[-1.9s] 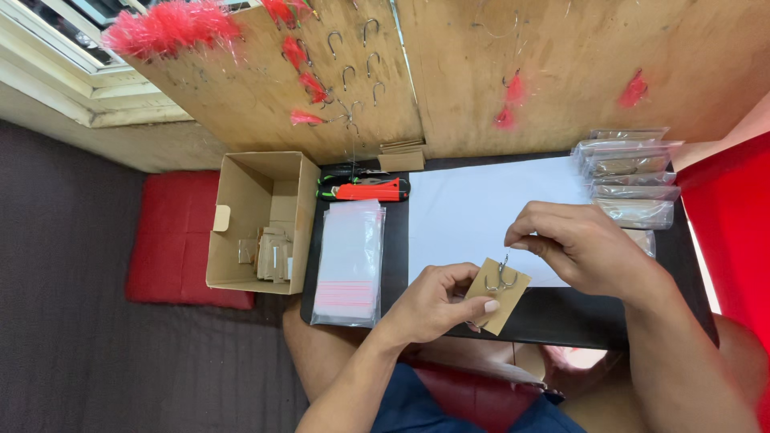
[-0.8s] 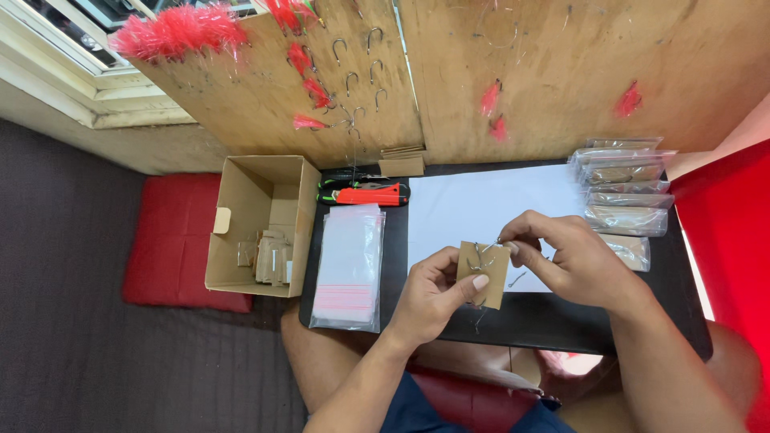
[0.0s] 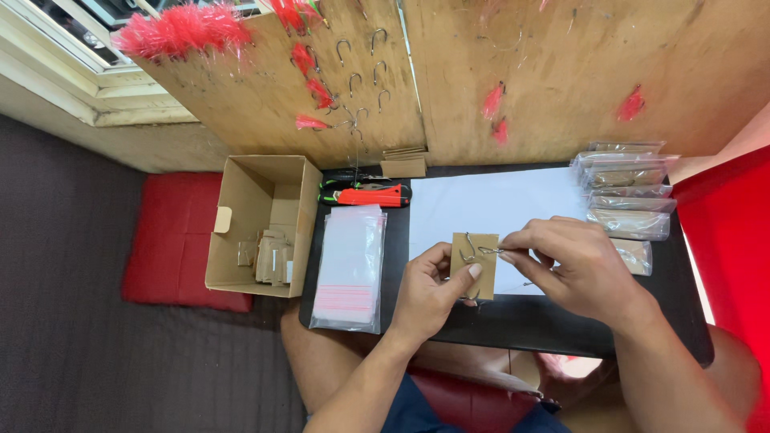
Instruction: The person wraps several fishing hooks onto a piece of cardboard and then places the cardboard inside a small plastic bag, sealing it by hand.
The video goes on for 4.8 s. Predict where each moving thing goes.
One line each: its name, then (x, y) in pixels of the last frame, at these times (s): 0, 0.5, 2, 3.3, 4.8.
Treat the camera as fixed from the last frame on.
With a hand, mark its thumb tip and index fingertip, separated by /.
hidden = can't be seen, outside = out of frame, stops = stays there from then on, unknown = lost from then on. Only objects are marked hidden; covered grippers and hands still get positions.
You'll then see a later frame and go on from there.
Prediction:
small cardboard card with fishing hooks and line: (474, 266) (481, 276) (479, 272) (460, 260) (472, 249)
left hand: (478, 268)/(479, 259) (484, 279)/(488, 271) (485, 276)/(477, 262) (457, 251)/(458, 235) (462, 279)/(465, 264)
right hand: (504, 255)/(506, 251) (515, 253)/(511, 248) (496, 268)/(479, 262) (465, 275)/(468, 291) (471, 266)/(470, 275)

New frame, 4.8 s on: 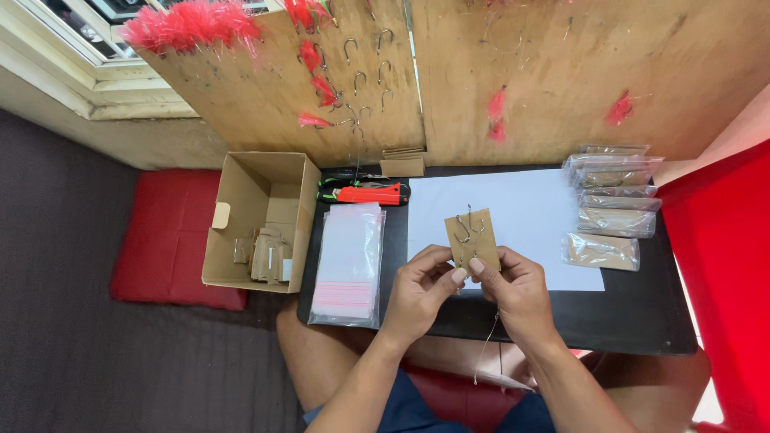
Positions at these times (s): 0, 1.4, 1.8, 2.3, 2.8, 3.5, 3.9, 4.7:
small cardboard card with fishing hooks and line: (473, 243) (466, 246) (462, 249) (459, 248) (456, 248) (440, 240) (442, 240) (455, 249)
left hand: (465, 271)/(467, 257) (473, 263)/(471, 247) (455, 230)/(460, 235) (451, 229)/(455, 232) (448, 231)/(452, 237) (434, 228)/(429, 224) (442, 227)/(434, 225) (457, 238)/(450, 232)
right hand: (472, 260)/(471, 268) (466, 266)/(468, 275) (464, 269)/(467, 278) (448, 286)/(455, 273) (456, 284)/(453, 272) (462, 279)/(445, 275) (466, 287)/(459, 278) (474, 288)/(480, 289)

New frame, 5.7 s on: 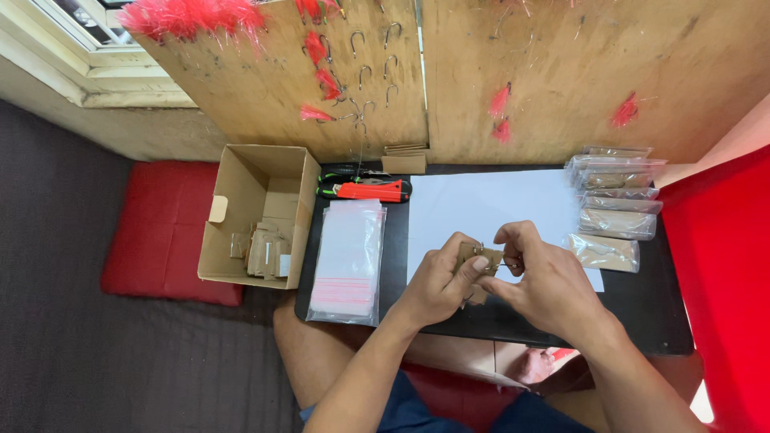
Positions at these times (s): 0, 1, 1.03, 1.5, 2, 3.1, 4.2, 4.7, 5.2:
small cardboard card with fishing hooks and line: (479, 271) (483, 281) (483, 281) (484, 285) (486, 293) (480, 286) (477, 283) (471, 292) (467, 291)
left hand: (484, 257)/(484, 264) (487, 263)/(488, 276) (487, 263)/(488, 276) (496, 280)/(489, 279) (500, 308)/(494, 286) (485, 278)/(484, 279) (484, 274)/(482, 277) (479, 282)/(476, 285) (475, 281)/(471, 282)
right hand: (486, 282)/(503, 245) (493, 288)/(499, 253) (493, 288)/(499, 253) (488, 289)/(511, 257) (497, 297)/(489, 252) (500, 250)/(508, 257) (493, 259)/(506, 266) (494, 258)/(492, 267) (494, 263)/(486, 262)

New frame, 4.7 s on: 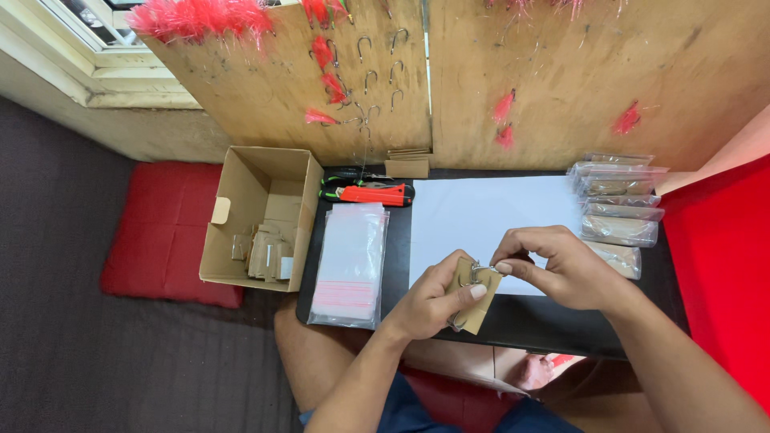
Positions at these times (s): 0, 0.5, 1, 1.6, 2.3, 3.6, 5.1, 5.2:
left hand: (481, 285)/(478, 288) (477, 284)/(472, 285) (478, 288)/(474, 289) (475, 282)/(468, 283) (471, 279)/(463, 283) (483, 290)/(468, 295) (493, 306)/(470, 301) (493, 303)/(464, 300)
right hand: (496, 261)/(495, 270) (496, 266)/(487, 265) (495, 273)/(489, 270) (492, 268)/(489, 267) (485, 266)/(480, 262) (493, 284)/(489, 286) (501, 277)/(504, 276) (499, 275)/(507, 274)

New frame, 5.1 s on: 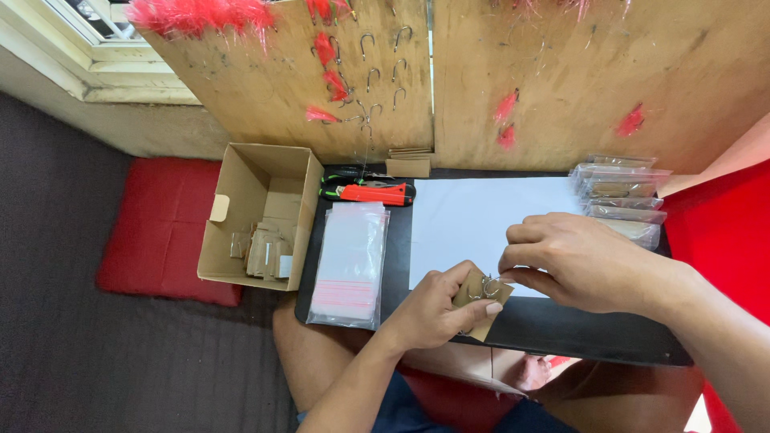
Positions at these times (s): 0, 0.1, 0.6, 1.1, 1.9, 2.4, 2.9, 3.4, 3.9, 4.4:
small cardboard card with fishing hooks and line: (481, 302) (481, 303) (480, 304) (474, 300) (468, 298) (464, 291) (469, 293) (461, 287) stops
left hand: (496, 308)/(472, 302) (496, 305)/(467, 301) (494, 299)/(468, 301) (488, 294)/(485, 287) (481, 290)/(476, 282) (475, 276)/(471, 275) (479, 277)/(468, 285) (472, 270)/(464, 274) (478, 274)/(469, 275) (479, 272)/(468, 275)
right hand: (505, 278)/(508, 277) (503, 277)/(510, 276) (504, 273)/(503, 278) (499, 267)/(494, 274) (494, 263)/(489, 267) (495, 258)/(491, 255) (500, 258)/(499, 254) (485, 259)/(484, 255) (487, 246)/(485, 248) (485, 256)/(480, 258)

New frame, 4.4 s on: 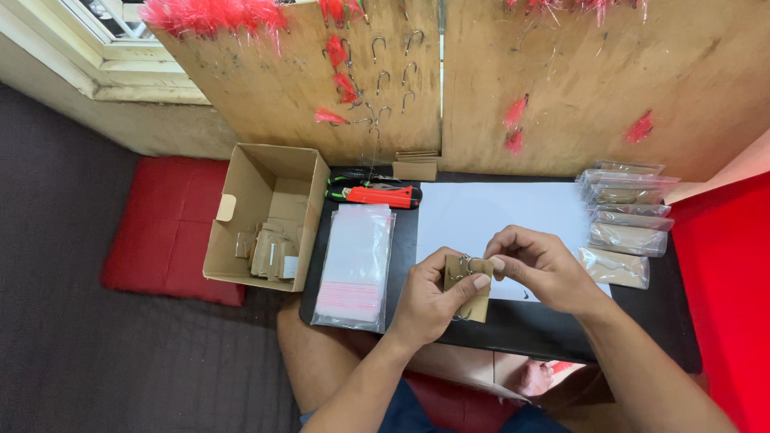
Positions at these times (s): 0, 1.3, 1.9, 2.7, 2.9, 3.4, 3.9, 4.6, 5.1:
small cardboard card with fishing hooks and line: (467, 287) (470, 291) (476, 293) (484, 270) (489, 274) (489, 272) (497, 275) stops
left hand: (484, 276)/(473, 278) (488, 285)/(479, 264) (499, 294)/(459, 226) (484, 287)/(485, 300) (491, 293)/(491, 303) (499, 278)/(501, 271) (513, 262)/(502, 284) (507, 264)/(508, 270) (501, 256)/(511, 275)
right hand: (490, 260)/(485, 262) (490, 259)/(496, 250) (478, 268)/(498, 295) (502, 247)/(518, 270) (501, 247)/(516, 275) (500, 247)/(512, 270) (508, 254)/(513, 275) (537, 250)/(533, 248) (525, 250)/(514, 250)

